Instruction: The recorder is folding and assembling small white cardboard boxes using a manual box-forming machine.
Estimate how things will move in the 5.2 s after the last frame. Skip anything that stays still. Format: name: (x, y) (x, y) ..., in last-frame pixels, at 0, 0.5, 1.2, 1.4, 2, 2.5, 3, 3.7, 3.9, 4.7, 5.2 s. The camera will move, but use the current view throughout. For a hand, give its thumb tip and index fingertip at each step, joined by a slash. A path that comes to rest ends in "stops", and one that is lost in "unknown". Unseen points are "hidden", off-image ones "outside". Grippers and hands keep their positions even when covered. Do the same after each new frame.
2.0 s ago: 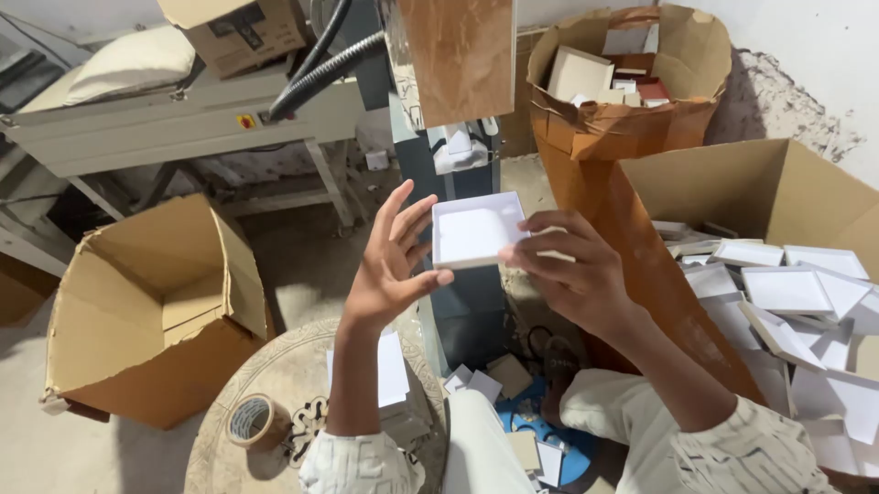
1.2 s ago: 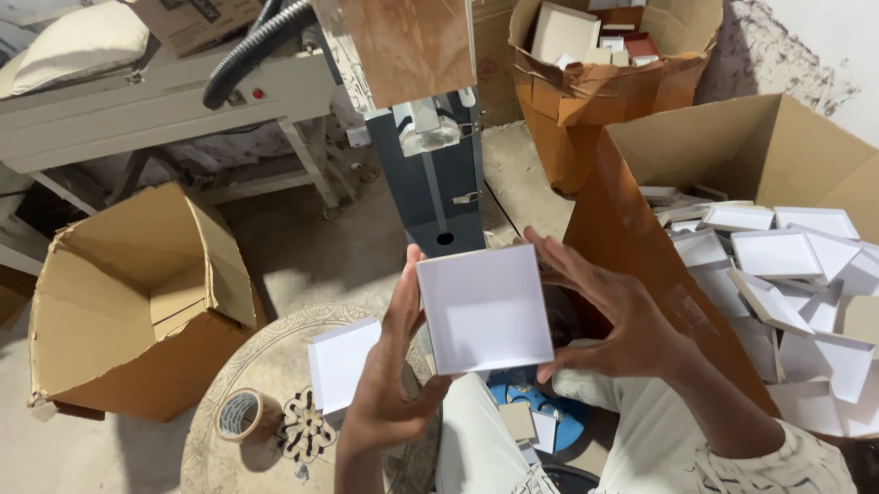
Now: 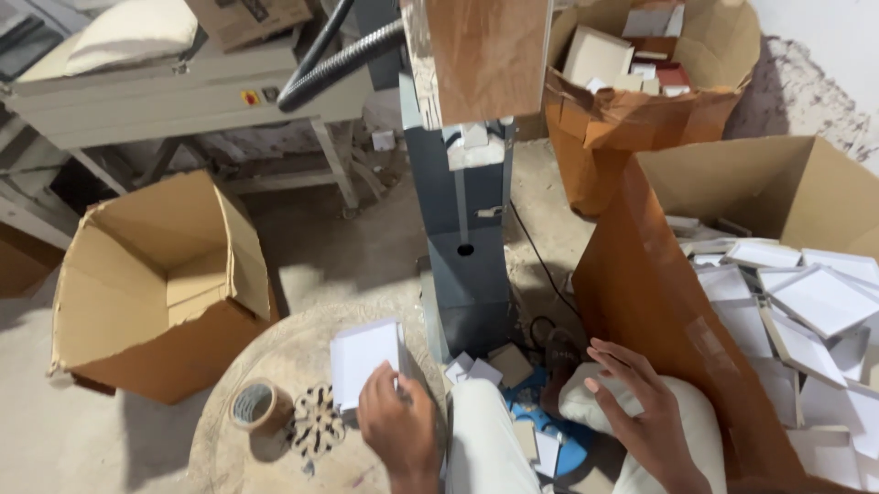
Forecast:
small white cardboard box: (365, 361) (495, 248) (462, 171) (459, 168) (463, 174) (472, 167) (474, 169) (472, 172) (473, 167) (483, 159) (475, 165)
left hand: (402, 380)/(394, 371) (454, 258)/(446, 238) (417, 183)/(423, 150) (413, 181)/(417, 148) (417, 186)/(418, 152) (436, 179)/(444, 142) (423, 180)/(428, 146) (472, 302)/(514, 291) (474, 451)/(523, 478) (443, 175)/(456, 143) (430, 177)/(440, 141)
right hand: (591, 388)/(594, 353) (533, 260)/(542, 213) (511, 171)/(498, 139) (506, 172)/(496, 138) (516, 173)/(494, 140) (519, 179)/(507, 147) (525, 170)/(504, 139) (530, 181)/(517, 147) (519, 168)/(511, 140) (514, 142)/(511, 107) (510, 152)/(517, 131)

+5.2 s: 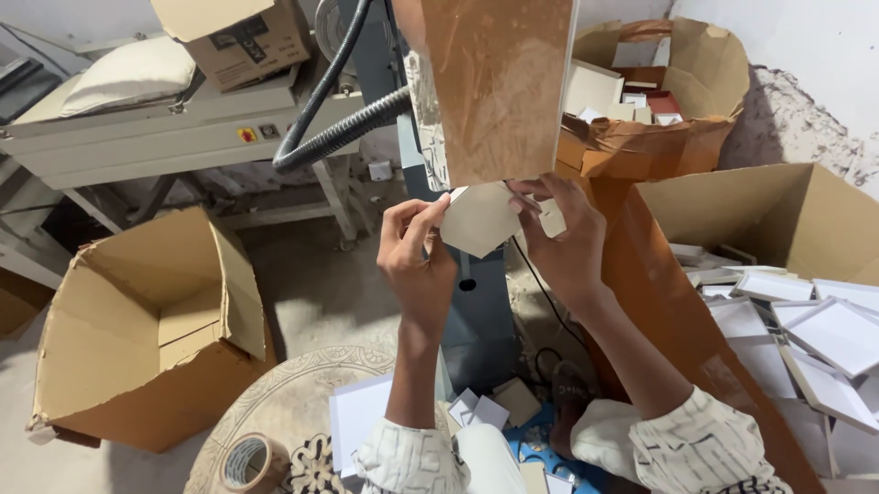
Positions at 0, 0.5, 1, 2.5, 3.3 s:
small white cardboard box: (481, 217) (481, 217) (477, 235) (479, 273) (813, 333)
left hand: (430, 229)/(442, 193) (430, 224)/(440, 193) (430, 235)/(435, 215) (439, 314)/(386, 242) unknown
right hand: (518, 200)/(526, 178) (519, 205)/(532, 171) (524, 224)/(533, 197) (535, 297)/(533, 210) (770, 396)/(815, 297)

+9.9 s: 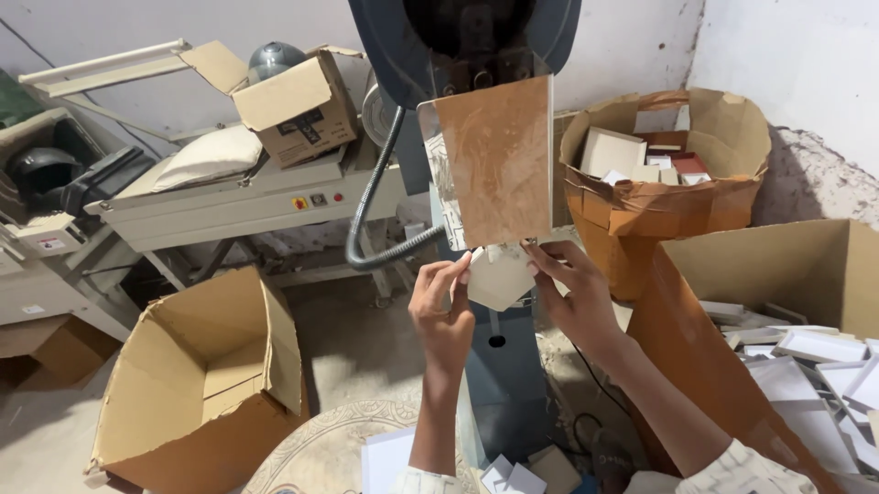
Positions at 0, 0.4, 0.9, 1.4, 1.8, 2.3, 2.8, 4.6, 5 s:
small white cardboard box: (499, 276) (506, 259) (501, 276) (500, 276) (501, 275) (500, 274) (504, 280) hidden hidden
small white cardboard box: (387, 461) (387, 461) (387, 461) (387, 461) (387, 461) (387, 461) (387, 461) (515, 439) (495, 288)
left hand: (461, 276)/(465, 253) (467, 279)/(476, 260) (460, 275)/(462, 255) (461, 275)/(463, 253) (462, 279)/(465, 255) (459, 278)/(461, 256) (470, 284)/(465, 265) (465, 457)/(466, 456) (463, 283)/(459, 261)
right hand: (541, 273)/(524, 243) (532, 272)/(520, 244) (542, 271)/(526, 243) (542, 266)/(540, 236) (540, 269)/(526, 245) (541, 263)/(535, 239) (541, 272)/(537, 248) (580, 459)/(587, 404) (539, 280)/(532, 250)

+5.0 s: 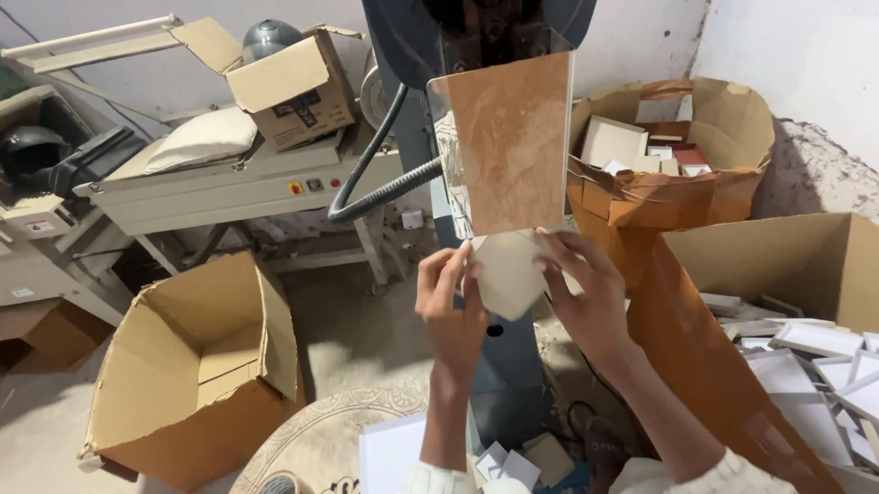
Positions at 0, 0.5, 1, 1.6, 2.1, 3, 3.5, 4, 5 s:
small white cardboard box: (507, 273) (498, 265) (499, 267) (502, 266) (504, 268) (514, 305) (571, 404) (801, 346) outside
small white cardboard box: (391, 453) (391, 453) (391, 453) (391, 453) (391, 453) (391, 453) (391, 453) (391, 453) (529, 382)
left hand: (471, 269)/(468, 246) (467, 270)/(475, 248) (460, 271)/(465, 246) (463, 270)/(465, 248) (468, 277)/(488, 250) (497, 345)/(450, 264) (544, 478)/(485, 331) (477, 437)/(439, 404) (488, 376)/(480, 362)
right hand: (548, 267)/(542, 236) (536, 266)/(527, 240) (545, 264)/(530, 235) (550, 265)/(532, 237) (547, 270)/(534, 243) (553, 336)/(533, 327) (618, 479)/(602, 317) (781, 418)/(779, 404) (568, 380)/(557, 343)

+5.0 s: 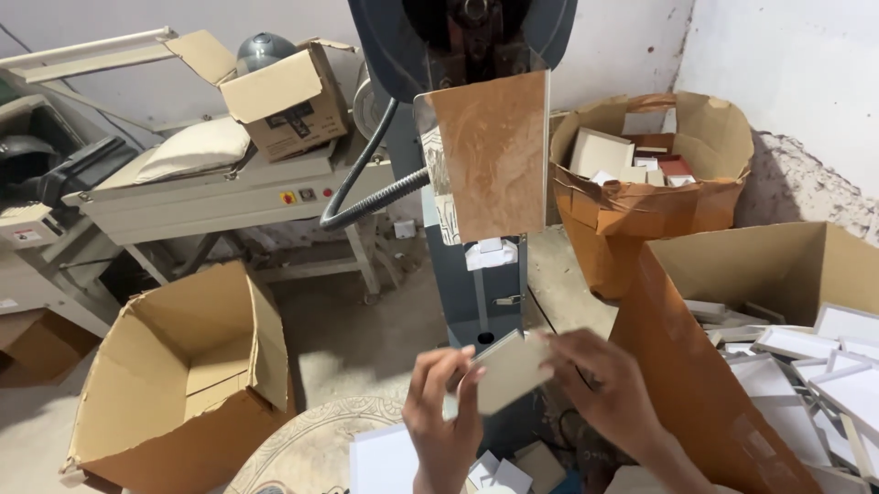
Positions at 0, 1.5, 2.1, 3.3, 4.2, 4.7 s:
small white cardboard box: (511, 370) (508, 261) (499, 252) (507, 260) (505, 264) (522, 315)
left hand: (473, 367)/(466, 353) (464, 266)/(473, 240) (458, 261)/(462, 239) (460, 268)/(465, 244) (465, 272)/(463, 247) (501, 379)/(458, 278)
right hand: (552, 373)/(541, 337) (541, 264)/(533, 233) (538, 256)/(532, 226) (546, 263)/(529, 234) (534, 264)/(534, 237) (547, 363)/(541, 353)

